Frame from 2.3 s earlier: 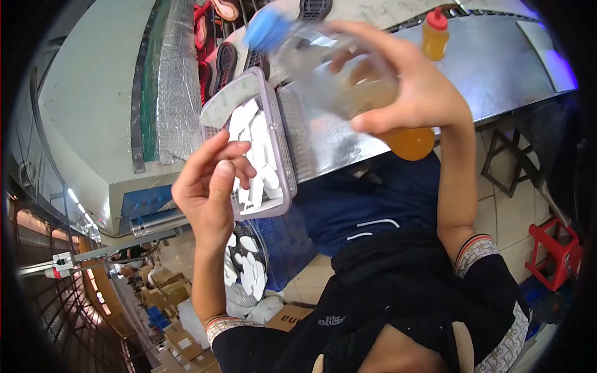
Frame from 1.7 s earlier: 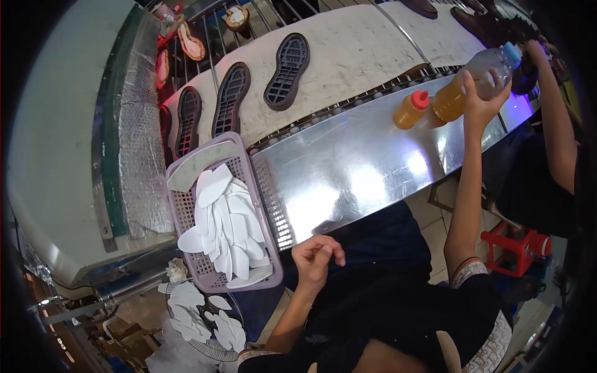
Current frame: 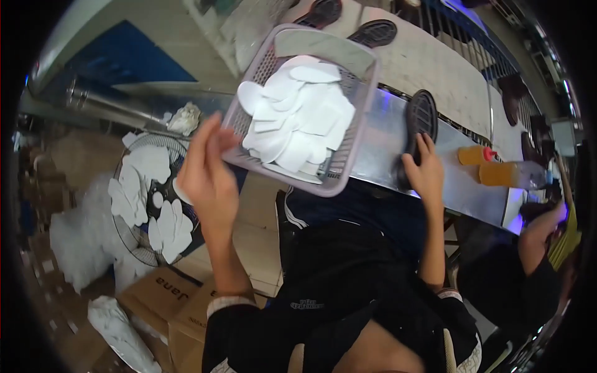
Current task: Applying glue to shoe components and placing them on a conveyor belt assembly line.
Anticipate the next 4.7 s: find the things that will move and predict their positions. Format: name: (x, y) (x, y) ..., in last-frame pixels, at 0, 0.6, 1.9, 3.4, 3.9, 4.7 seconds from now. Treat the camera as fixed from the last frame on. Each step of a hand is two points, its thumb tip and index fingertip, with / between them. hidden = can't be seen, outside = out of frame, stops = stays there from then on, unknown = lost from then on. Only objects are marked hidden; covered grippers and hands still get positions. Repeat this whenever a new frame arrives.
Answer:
glue squeeze bottle with red nozzle: (475, 155) (475, 155) (469, 149) (485, 130) (470, 180) (462, 176)
black rubber shoe sole: (419, 135) (434, 146) (449, 159) (449, 159) (449, 159) (416, 156)
white foam forefoot pad: hidden (316, 61) (442, 135) (467, 164) (463, 147) (437, 137)
left hand: (224, 138)/(228, 123) (296, 28)/(282, 7) (417, 108)/(413, 91) (421, 124)/(443, 128) (438, 133)/(430, 111) (418, 123)/(418, 102)
right hand: (409, 156)/(422, 137) (397, 171)/(413, 153) (452, 148)/(467, 149) (497, 130)/(492, 118) (453, 175)/(460, 169) (442, 174)/(456, 169)

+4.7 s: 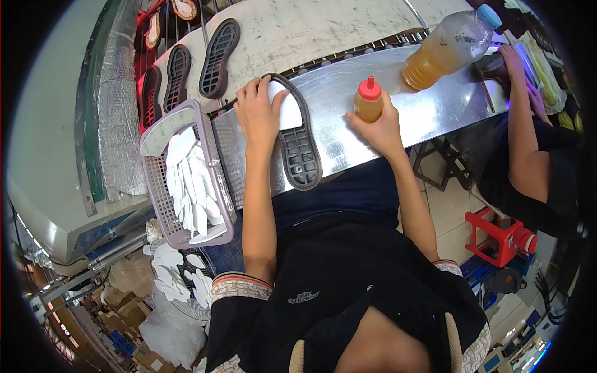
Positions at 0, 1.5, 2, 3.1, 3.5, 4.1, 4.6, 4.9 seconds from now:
black rubber shoe sole: (295, 133) (293, 129) outside outside stops
black rubber shoe sole: (218, 58) (230, 55) (230, 50) (248, 103) (259, 117) stops
white foam forefoot pad: (285, 105) (287, 103) outside outside stops
white foam forefoot pad: hidden hidden hidden hidden hidden (146, 187) (251, 86) (251, 74)
left hand: (286, 94)/(267, 78) (250, 77)/(238, 64) (253, 73)/(243, 62) (308, 161)/(288, 135) (179, 165)/(172, 164) (137, 193)/(133, 192) (241, 89)/(236, 89) (236, 79)/(233, 78)
right hand: (350, 116)/(366, 94) (289, 145)/(294, 118) (254, 0)/outside (273, 100)/(261, 91) (287, 118)/(279, 106) (321, 150)/(330, 155) (355, 142)/(359, 150) (388, 140)/(386, 145)

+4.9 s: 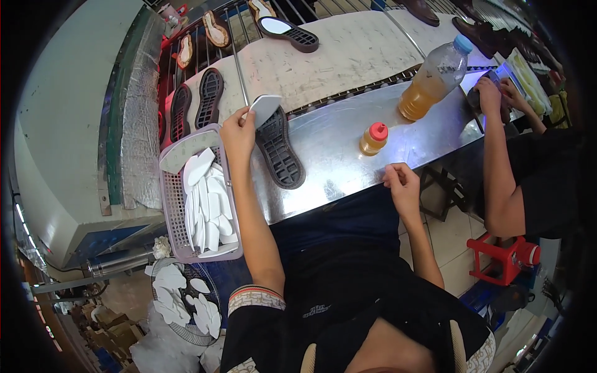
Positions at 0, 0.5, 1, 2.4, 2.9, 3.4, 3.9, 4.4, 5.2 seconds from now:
glue squeeze bottle with red nozzle: (374, 139) (373, 138) (316, 118) (373, 119) (378, 119) (375, 116) (373, 118) (373, 123) (377, 131)
black rubber shoe sole: (278, 144) (278, 144) (278, 144) (274, 147) (274, 146) (274, 144) (261, 83) (255, 84) (253, 80)
white foam forefoot pad: (264, 109) (269, 109) (275, 130) (264, 118) (268, 119) (267, 113) (255, 59) (250, 61) (244, 69)
left hand: (251, 112)/(247, 112) (270, 118)/(259, 106) (264, 119)/(281, 103) (271, 111)/(250, 111) (268, 141)/(256, 115) (280, 137)/(269, 120) (274, 71)/(261, 67) (265, 79)/(252, 70) (245, 34)/(222, 24)
right hand: (387, 167)/(385, 172) (365, 152)/(379, 129) (352, 126)/(328, 91) (354, 128)/(369, 120) (355, 129)/(369, 121) (357, 127)/(371, 120) (365, 133)/(376, 127) (370, 144)/(385, 133) (376, 152)/(394, 136)

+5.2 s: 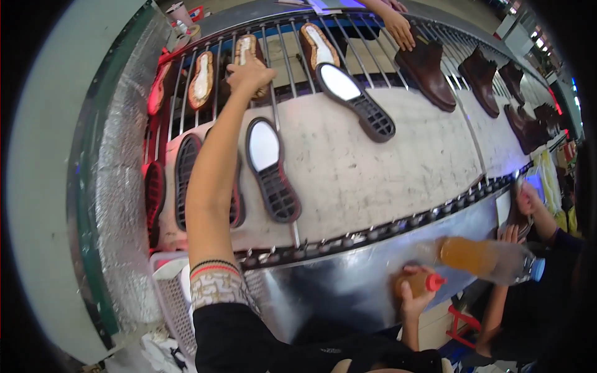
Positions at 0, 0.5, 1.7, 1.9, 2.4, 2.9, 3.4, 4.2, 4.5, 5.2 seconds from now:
glue squeeze bottle with red nozzle: (417, 284) (418, 265) (413, 251) (414, 253) (418, 250) (406, 253) (404, 259) (387, 257) (355, 314) (316, 343)
black rubber shoe sole: (233, 182) (233, 182) (236, 187) (313, 255) (324, 296) stops
white foam forefoot pad: hidden hidden hidden hidden hidden (204, 287) (160, 293) (302, 276) (283, 369) (293, 354)
boot upper with tan and white underside: (248, 62) (280, 110) stops
left hand: (274, 76)/(246, 52) (226, 125)/(211, 106) (253, 182)/(230, 180) (318, 258)/(288, 240) (310, 298)/(295, 276) (213, 291)/(195, 278) (151, 300)/(146, 291) (284, 259)/(287, 236) (258, 347)/(277, 318) (270, 331)/(296, 312)
right hand: (403, 284)/(424, 267) (398, 265)/(411, 256) (393, 252)/(408, 239) (398, 252)/(412, 240) (403, 248)/(416, 237) (388, 256)/(403, 244) (384, 263)/(402, 249) (370, 265)/(400, 249) (365, 324)/(362, 306) (346, 343)/(319, 329)

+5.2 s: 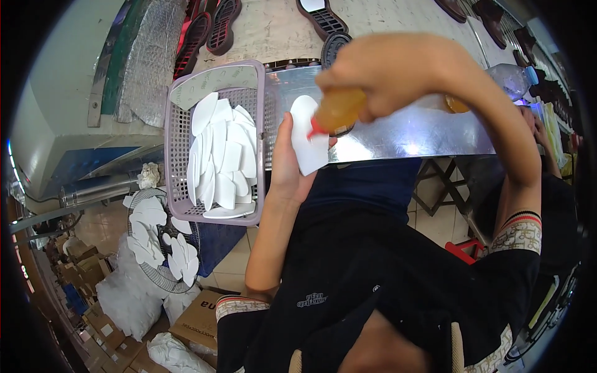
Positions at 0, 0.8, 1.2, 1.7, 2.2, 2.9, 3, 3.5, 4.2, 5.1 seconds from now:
glue squeeze bottle with red nozzle: (338, 110) (421, 82) (424, 81) (423, 87) (432, 96) (431, 93) (432, 93) (425, 86) (437, 93) (437, 93)
black rubber shoe sole: (336, 65) (337, 88) (336, 88) (343, 87) outside outside outside stops
black rubber shoe sole: (224, 24) (224, 24) (224, 24) (224, 24) (224, 24) (224, 24) (224, 24) (243, 23) (348, 109) (348, 109)
white foam forefoot pad: (309, 135) (355, 58) (354, 58) (359, 55) outside outside outside stops
white foam forefoot pad: hidden hidden hidden hidden hidden hidden hidden hidden (202, 108) (224, 92)
left hand: (285, 113)/(314, 102) (348, 53)/(326, 43) (339, 66)/(322, 44) (358, 108)/(344, 75) outside (290, 12)/(280, 2) (273, 10)/(263, 5) (249, 24)/(239, 26) (211, 105)/(193, 99) (223, 97)/(217, 88)
right hand: (371, 109)/(342, 86) (408, 89)/(429, 85) (411, 90)/(431, 85) (412, 95)/(430, 90) (418, 102)/(437, 97) (419, 101)/(437, 96) (418, 100)/(437, 95) (411, 92)/(429, 86) (394, 218)/(374, 199) (463, 312)/(447, 314)

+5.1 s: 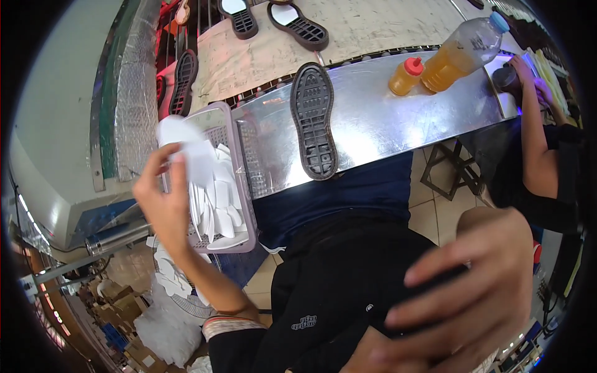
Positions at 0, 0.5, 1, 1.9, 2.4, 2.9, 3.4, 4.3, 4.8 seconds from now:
glue squeeze bottle with red nozzle: (406, 76) (399, 78) (334, 113) (323, 30) (384, 71) (389, 74) (382, 70) (400, 111) (398, 114)
white foam forefoot pad: (188, 149) (312, 91) (284, 116) (282, 148) (303, 82) (307, 86) (305, 87) (310, 95) (310, 95)
left hand: (187, 155)/(182, 146) (300, 94)/(297, 74) (269, 104)/(297, 86) (258, 136)/(299, 103) (314, 80)/(289, 72) (316, 89)/(297, 84) (304, 98)/(290, 85) (198, 97)/(194, 82) (287, 91)/(269, 73)
right hand: (429, 335)/(397, 341) (393, 89)/(418, 76) (360, 121)/(327, 90) (360, 60)/(330, 27) (369, 78)/(389, 63) (374, 79)/(391, 69) (366, 82)/(388, 64) (386, 111)/(404, 101) (380, 117)/(399, 104)

